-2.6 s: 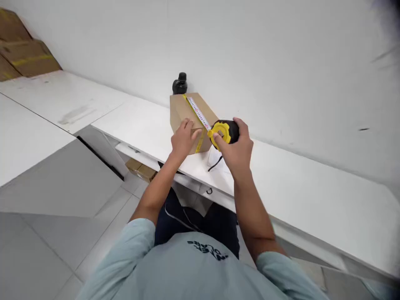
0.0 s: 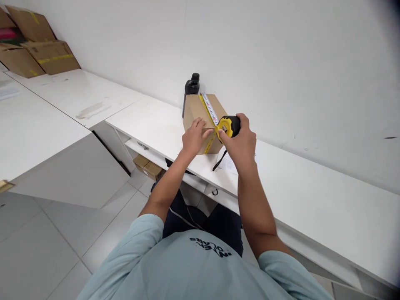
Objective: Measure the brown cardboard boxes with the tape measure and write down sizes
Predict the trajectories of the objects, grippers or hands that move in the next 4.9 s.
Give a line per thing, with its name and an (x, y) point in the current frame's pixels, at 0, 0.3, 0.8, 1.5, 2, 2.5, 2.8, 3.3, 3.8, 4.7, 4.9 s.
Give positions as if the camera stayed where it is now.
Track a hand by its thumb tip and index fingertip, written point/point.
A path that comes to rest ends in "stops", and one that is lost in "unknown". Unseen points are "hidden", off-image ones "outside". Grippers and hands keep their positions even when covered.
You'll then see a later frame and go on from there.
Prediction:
brown cardboard box with yellow tape: (203, 119) (203, 119) (202, 118) (174, 129) (191, 141) (196, 140) stops
yellow and black tape measure: (228, 127) (227, 127) (231, 126) (226, 147) (239, 154) (233, 163) (229, 159) (214, 149) (213, 150) (202, 158) (202, 158)
left hand: (209, 129)/(207, 122) (209, 129)/(208, 122) (206, 129)/(203, 121) (152, 125)/(148, 125) (162, 130)/(162, 123) (182, 121)/(176, 120) stops
right hand: (218, 129)/(233, 115) (218, 130)/(233, 116) (222, 127)/(240, 113) (219, 151)/(237, 137) (229, 160)/(244, 143) (226, 166)/(238, 150) (221, 162)/(232, 147) (208, 154)/(212, 141) (206, 156)/(211, 141) (255, 157)/(262, 154) (256, 153)/(260, 152)

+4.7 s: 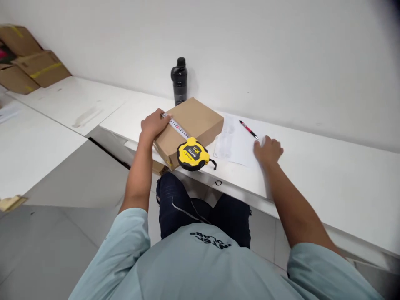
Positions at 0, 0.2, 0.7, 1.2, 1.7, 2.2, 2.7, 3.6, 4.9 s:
red and black pen: (248, 129) (248, 129) (248, 129) (255, 131) (290, 147) (266, 152) (246, 155) stops
right hand: (256, 142)/(264, 137) (256, 137)/(262, 135) (249, 139)/(253, 134) (252, 139)/(255, 138) (263, 144)/(259, 142) unknown

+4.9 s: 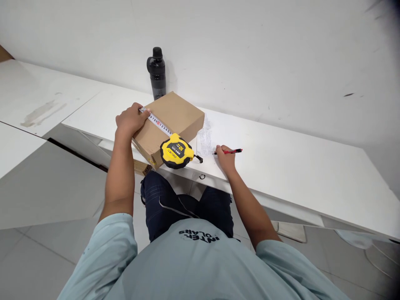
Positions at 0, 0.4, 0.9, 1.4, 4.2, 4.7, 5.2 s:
brown cardboard box with yellow tape: (168, 127) (169, 127) (168, 127) (171, 128) (178, 124) stops
yellow and black tape measure: (176, 152) (176, 152) (176, 152) (176, 152) (206, 130) (204, 131) (204, 132)
red and black pen: (229, 152) (230, 151) (230, 151) (231, 153) (248, 143) stops
left hand: (149, 111)/(144, 111) (149, 111)/(143, 111) (149, 112)/(143, 111) (149, 110)/(144, 112) (170, 109)/(159, 114) (169, 110)/(160, 117) (170, 108)/(160, 118)
right hand: (217, 146)/(219, 154) (218, 146)/(218, 154) (219, 145)/(222, 154) (221, 144)/(220, 152) (201, 138)/(207, 127) (197, 140)/(208, 124) (196, 138)/(205, 130)

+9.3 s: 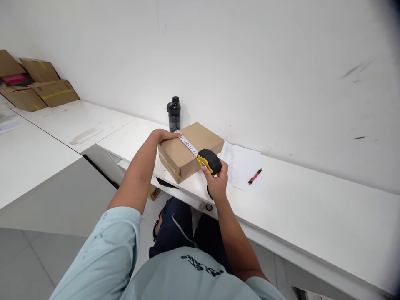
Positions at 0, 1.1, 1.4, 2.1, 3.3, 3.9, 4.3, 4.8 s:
brown cardboard box with yellow tape: (189, 151) (189, 153) (192, 165) (193, 169) hidden (214, 163) (212, 170) (211, 171)
yellow and black tape measure: (209, 162) (217, 155) (232, 157) (224, 158) (235, 184) (252, 208) (249, 213) (249, 215)
left hand: (185, 136)/(176, 145) (184, 132)/(173, 142) (186, 150)/(172, 157) (200, 137)/(195, 136) unknown
right hand: (202, 167)/(213, 160) (212, 156)/(223, 151) (226, 159)/(239, 155) (213, 158)/(226, 152) (219, 190)/(242, 176) (233, 226)/(268, 209) (228, 226)/(265, 215) (231, 226)/(265, 219)

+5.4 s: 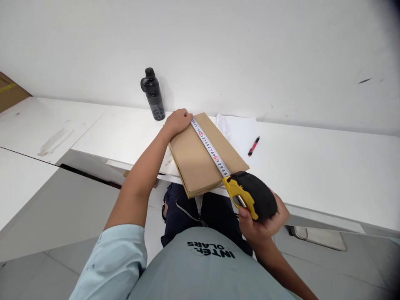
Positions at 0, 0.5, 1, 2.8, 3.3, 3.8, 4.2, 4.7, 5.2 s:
brown cardboard box with yellow tape: (204, 155) (205, 155) (204, 154) (186, 192) (188, 193) (193, 166) (191, 160) (189, 161) (195, 164)
yellow and black tape measure: (251, 195) (251, 195) (250, 194) (311, 207) (302, 191) (295, 178) (290, 168) (282, 164) (312, 193)
left hand: (191, 114)/(187, 122) (192, 114)/(187, 122) (192, 113)/(188, 121) (145, 143)/(168, 137) (162, 166)/(165, 148) (188, 133)/(188, 125) (184, 128)/(177, 126) (183, 127)/(177, 140) (202, 146)/(185, 146)
right hand: (236, 207)/(260, 191) (236, 208)/(265, 192) (233, 206)/(269, 192) (347, 229)/(341, 186) unknown

